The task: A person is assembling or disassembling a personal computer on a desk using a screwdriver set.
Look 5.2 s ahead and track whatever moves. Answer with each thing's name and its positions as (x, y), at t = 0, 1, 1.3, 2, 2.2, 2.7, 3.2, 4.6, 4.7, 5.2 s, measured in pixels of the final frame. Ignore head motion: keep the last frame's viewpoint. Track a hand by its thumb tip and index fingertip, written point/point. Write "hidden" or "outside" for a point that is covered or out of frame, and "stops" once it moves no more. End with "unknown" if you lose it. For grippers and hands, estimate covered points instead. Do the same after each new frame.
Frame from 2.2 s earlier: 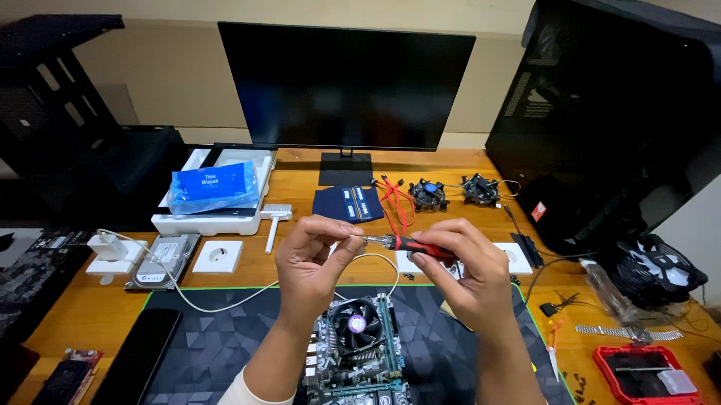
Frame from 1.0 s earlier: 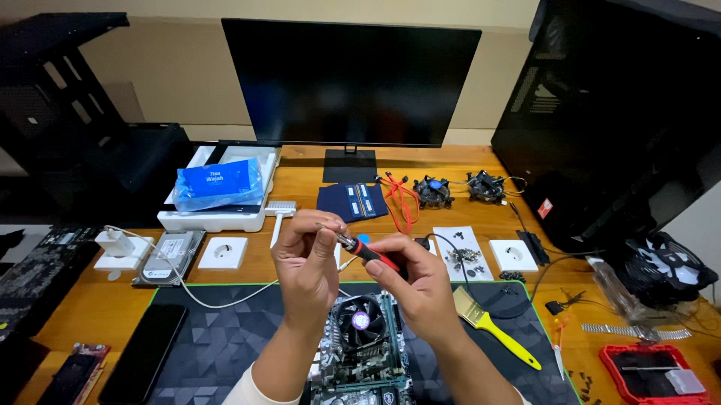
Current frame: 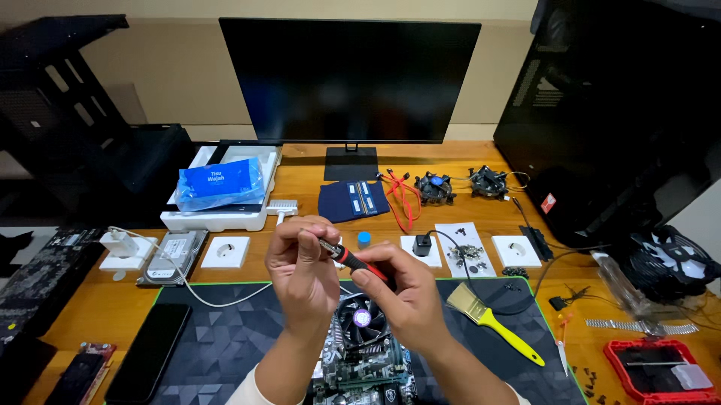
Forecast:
red and black screwdriver: (351, 260) (349, 244) (397, 210) (431, 314) (437, 331) hidden hidden hidden hidden hidden
white charging cable: (242, 299) (242, 299) (242, 299) (242, 299) (242, 299) (242, 299) (282, 278) (289, 259) stops
left hand: (308, 235)/(321, 237) (326, 220)/(335, 220) (346, 222)/(337, 195) (303, 310)/(306, 312) (305, 309)/(311, 306) (301, 295)/(314, 282) (312, 290)/(323, 280) (428, 310)/(428, 295) (421, 304)/(420, 285) (482, 395)/(514, 385)
right hand: (358, 273)/(354, 261) (363, 259)/(359, 249) (406, 216)/(397, 208) (421, 281)/(424, 294) (419, 312)/(433, 314) (414, 301)/(401, 285) (393, 276)/(390, 277) (383, 263)/(397, 217) (382, 264)/(393, 219) (366, 262)/(382, 229)

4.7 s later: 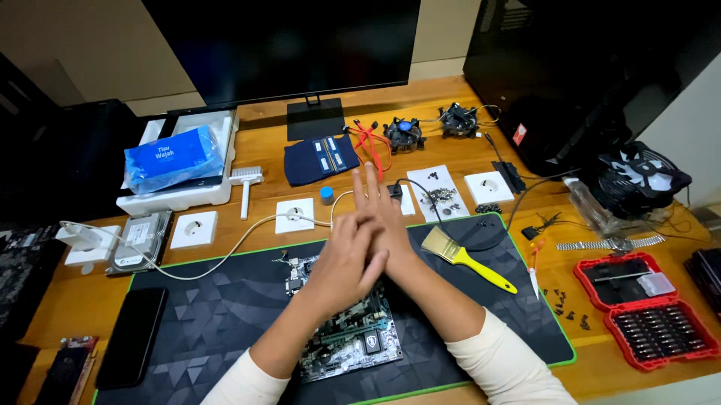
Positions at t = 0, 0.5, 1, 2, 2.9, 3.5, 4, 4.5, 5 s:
red and black screwdriver: hidden hidden (430, 276) (430, 276) (430, 276) (430, 276) (430, 276) (430, 276) (407, 271)
left hand: (386, 255)/(384, 236) (449, 331)/(479, 318) (488, 344)/(476, 336) (480, 333)/(460, 339) (465, 353)/(483, 354) (458, 319)/(465, 322) (415, 269)/(421, 264) (421, 299)/(432, 284) (278, 263)/(277, 260)
right hand: (351, 219)/(356, 172) (331, 220)/(344, 184) (333, 227)/(340, 202) (332, 223)/(336, 204) outside (334, 318)/(321, 311) (404, 166)/(395, 173) (420, 185)/(412, 194) (398, 266)/(412, 256)

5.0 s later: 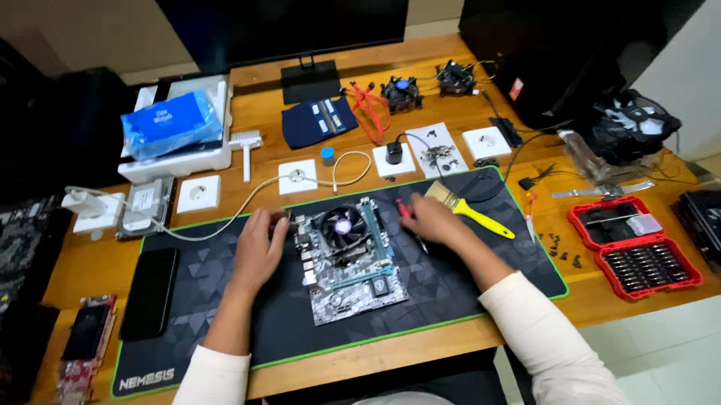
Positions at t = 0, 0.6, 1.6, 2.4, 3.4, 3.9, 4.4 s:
left hand: (286, 219)/(284, 217) (283, 231)/(289, 225) (301, 228)/(299, 236) (307, 228)/(300, 220) (303, 231)/(295, 220) stops
right hand: (400, 222)/(413, 213) (397, 217)/(399, 219) (347, 266)/(347, 192) (349, 266)/(346, 198) (350, 265)/(348, 197) stops

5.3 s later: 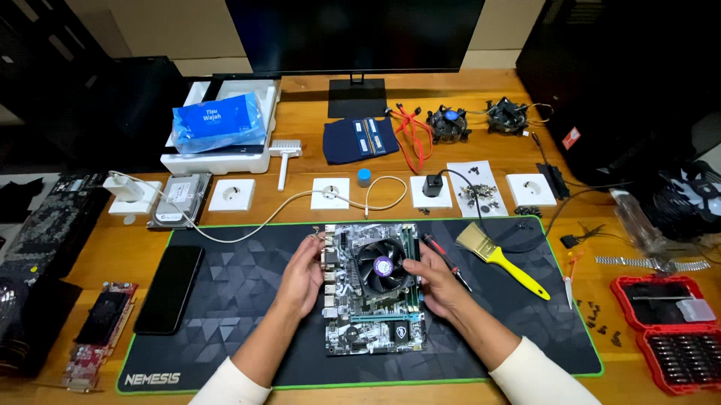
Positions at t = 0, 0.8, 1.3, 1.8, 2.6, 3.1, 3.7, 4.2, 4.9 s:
left hand: (316, 245)/(323, 236) (346, 283)/(323, 245) (360, 290)/(342, 246) (359, 284)/(343, 243) (337, 277)/(345, 248) (344, 301)/(347, 274) (335, 310)/(324, 253) (326, 294)/(315, 253) (326, 249)/(337, 232)
right hand: (403, 260)/(399, 241) (404, 288)/(425, 227) (386, 328)/(398, 261) (421, 284)/(406, 252) (420, 259)/(408, 249) (419, 262)/(408, 248) stops

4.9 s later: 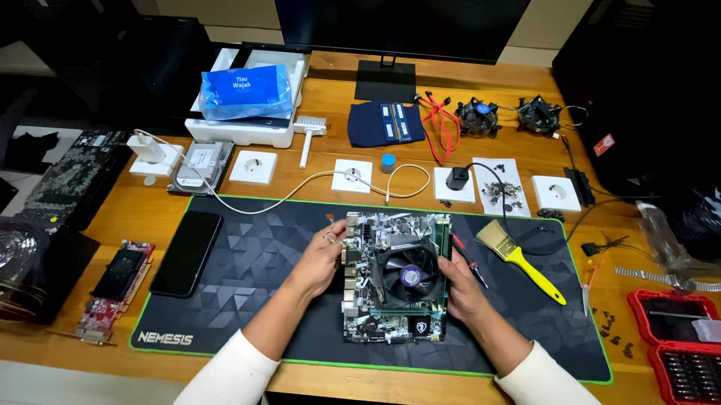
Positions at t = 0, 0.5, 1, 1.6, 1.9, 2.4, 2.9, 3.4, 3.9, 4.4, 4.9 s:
motherboard with CPU cooler fan: (395, 277) (398, 276) (394, 255) (392, 257) (391, 255) (390, 257) (391, 265) stops
left hand: (345, 232)/(357, 216) (329, 231)/(346, 230) (378, 240)/(348, 206) (373, 232)/(346, 204) (333, 236)/(336, 209) (334, 220)/(346, 228) (339, 233)/(340, 246) (320, 247)/(324, 258) (314, 259)/(321, 270) (312, 265)/(322, 276) (312, 265)/(325, 276)
right hand: (438, 259)/(428, 238) (439, 264)/(428, 244) (440, 249)/(443, 219) (409, 315)/(421, 241) (410, 296)/(416, 253) (411, 311)/(423, 260) (408, 318)/(430, 273) (409, 319)/(430, 281) stops

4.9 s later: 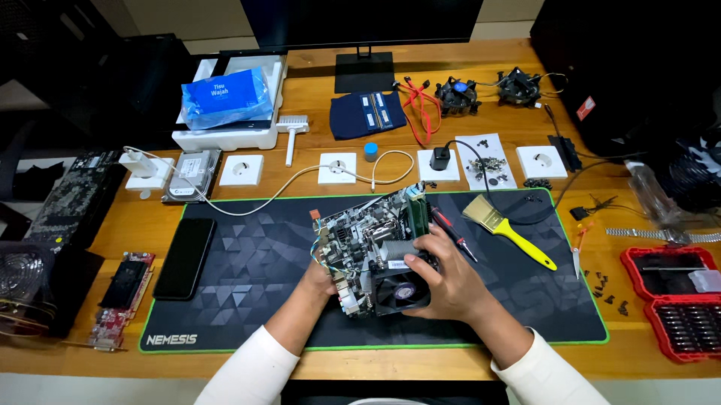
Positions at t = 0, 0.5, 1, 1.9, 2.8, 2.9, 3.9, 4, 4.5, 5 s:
left hand: (302, 259)/(315, 269) (303, 258)/(319, 267) (309, 256)/(327, 265) (313, 248)/(336, 257) (304, 244)/(333, 251) (301, 244)/(332, 250) (288, 230)/(347, 228) (303, 230)/(354, 231) (327, 233)/(359, 233) (326, 222)/(354, 242)
right hand: (394, 296)/(402, 258) (394, 301)/(403, 260) (393, 303)/(402, 260) (394, 295)/(394, 253) (404, 283)/(384, 243) (405, 284)/(380, 249) (405, 282)/(371, 242) (405, 283)/(372, 242) (403, 285)/(375, 244) (398, 287)/(375, 242)

